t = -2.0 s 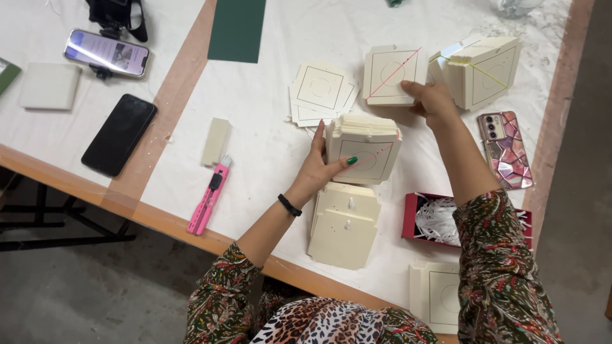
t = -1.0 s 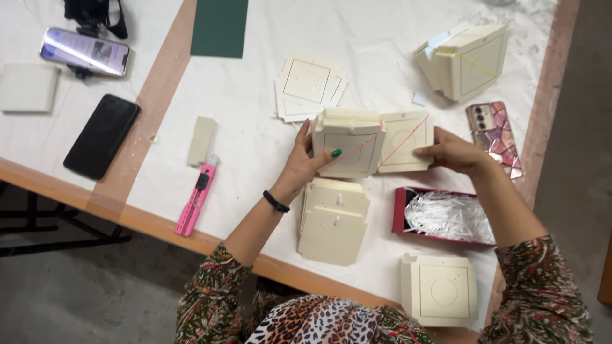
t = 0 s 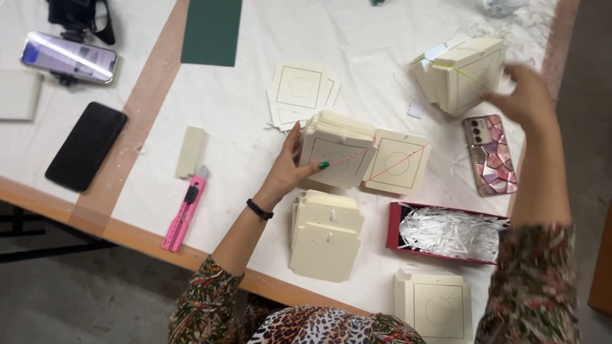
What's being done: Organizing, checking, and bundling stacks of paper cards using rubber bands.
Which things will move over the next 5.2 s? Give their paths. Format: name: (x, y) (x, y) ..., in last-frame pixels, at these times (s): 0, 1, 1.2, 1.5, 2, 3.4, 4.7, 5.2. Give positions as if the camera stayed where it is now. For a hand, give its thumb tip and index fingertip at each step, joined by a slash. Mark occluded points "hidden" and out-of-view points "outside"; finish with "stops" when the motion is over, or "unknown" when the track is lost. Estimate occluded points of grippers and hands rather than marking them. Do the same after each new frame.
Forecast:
thick card bundle with pink rubber band: (338, 153) (338, 149) (336, 148) (334, 147) (342, 148) (342, 139) (343, 135) (337, 144)
card bundle with yellow rubber band: (471, 76) (436, 158) (405, 170) (401, 170) (409, 166) stops
card bundle with green rubber band: (431, 67) (431, 67) (431, 67) (431, 67) (431, 67) (415, 160) (417, 153) (404, 167)
left hand: (323, 168)/(298, 123) (326, 160)/(306, 123) (324, 157)/(302, 123) (322, 158)/(297, 124) (317, 161)/(289, 126) (332, 155)/(297, 115) (337, 158)/(301, 115) (331, 164)/(298, 116)
right hand: (480, 97)/(503, 67) (454, 156)/(457, 129) (416, 164)/(434, 136) (408, 169)/(419, 152) (468, 56)/(503, 27) (421, 156)/(440, 134) (424, 164)/(448, 126) (415, 170)/(433, 136)

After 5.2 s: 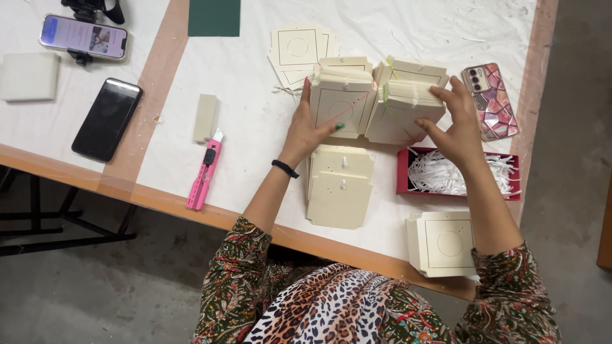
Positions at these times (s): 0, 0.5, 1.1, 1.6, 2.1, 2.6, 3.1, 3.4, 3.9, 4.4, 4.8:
thick card bundle with pink rubber band: (341, 103) (349, 104) (349, 106) (353, 108) (339, 112) (341, 84) (339, 81) (335, 88) (330, 79) (331, 82) (337, 87)
card bundle with yellow rubber band: (415, 73) (415, 73) (415, 73) (415, 73) (415, 73) (389, 47) (395, 49) stops
card bundle with green rubber band: (405, 113) (401, 120) (398, 120) (397, 125) (388, 125) (390, 102) (391, 96) stops
card bundle with pink rubber band: (344, 64) (344, 64) (344, 64) (344, 64) (344, 64) (347, 40) (344, 37) (344, 37) (338, 39) stops
left hand: (336, 123)/(304, 77) (351, 114)/(342, 51) (345, 125)/(339, 80) (356, 125)/(352, 72) (321, 141)/(298, 90) (323, 114)/(305, 62) (336, 93)/(306, 33) (326, 85)/(315, 50) (325, 80)/(299, 41) (320, 79)/(299, 45) (327, 90)/(301, 48)
right hand: (418, 124)/(434, 88) (406, 135)/(420, 82) (402, 144)/(419, 95) (410, 144)/(415, 62) (399, 143)/(395, 78) (397, 120)/(397, 55) (386, 32)/(386, 9) (365, 28)/(362, 12) (357, 53)/(358, 36) (374, 26)/(374, 17) (413, 49)/(424, 15)

